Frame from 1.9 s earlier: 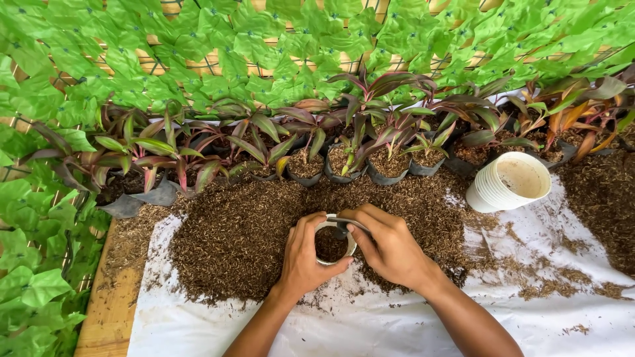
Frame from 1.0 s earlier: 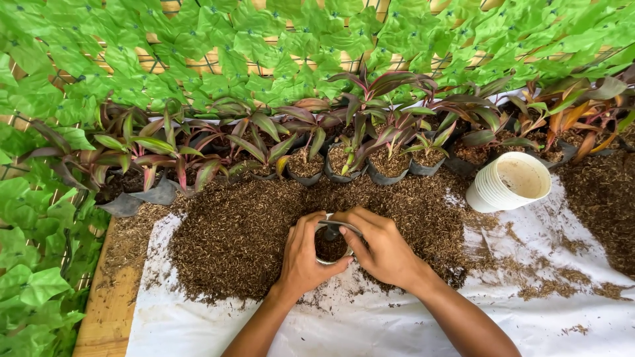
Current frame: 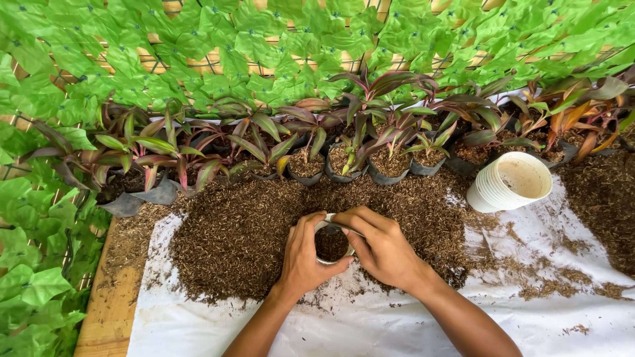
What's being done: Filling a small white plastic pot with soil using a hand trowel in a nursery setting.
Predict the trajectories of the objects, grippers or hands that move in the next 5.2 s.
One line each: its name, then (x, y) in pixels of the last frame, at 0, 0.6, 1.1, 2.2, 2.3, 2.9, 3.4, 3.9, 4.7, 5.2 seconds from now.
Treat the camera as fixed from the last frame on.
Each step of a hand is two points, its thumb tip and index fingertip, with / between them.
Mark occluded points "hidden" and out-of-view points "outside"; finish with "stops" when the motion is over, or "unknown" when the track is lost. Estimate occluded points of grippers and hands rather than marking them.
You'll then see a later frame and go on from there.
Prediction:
small dark hand trowel: (336, 227) (342, 224) (344, 225) (346, 226) (348, 224) (340, 232) (335, 238) (339, 232) (336, 231) (326, 241)
right hand: (345, 231)/(334, 217) (350, 227)/(339, 215) (352, 226)/(342, 215) (349, 230)/(342, 223) (352, 230)/(343, 216) (344, 239)/(335, 228) (339, 242)/(330, 231) (345, 235)/(335, 222) (343, 234)/(335, 224) (335, 244)/(325, 233)

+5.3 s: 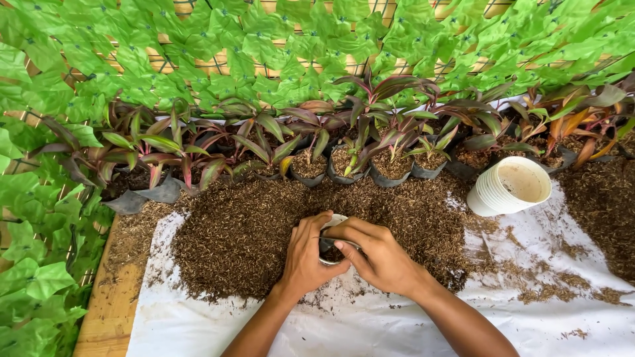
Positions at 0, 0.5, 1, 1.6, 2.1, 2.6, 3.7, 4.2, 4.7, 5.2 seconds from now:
small dark hand trowel: (327, 242) (340, 236) (345, 230) (337, 236) (328, 246) (337, 239) (338, 231) (339, 229) (376, 204) (398, 213)
right hand: (336, 244)/(326, 234) (347, 240)/(338, 227) (351, 234)/(341, 222) (342, 241)/(333, 231) (334, 248)/(323, 236) (342, 242)/(333, 231) (344, 234)/(336, 225) (345, 232)/(344, 224) (390, 205)/(385, 206) (412, 208)/(403, 196)

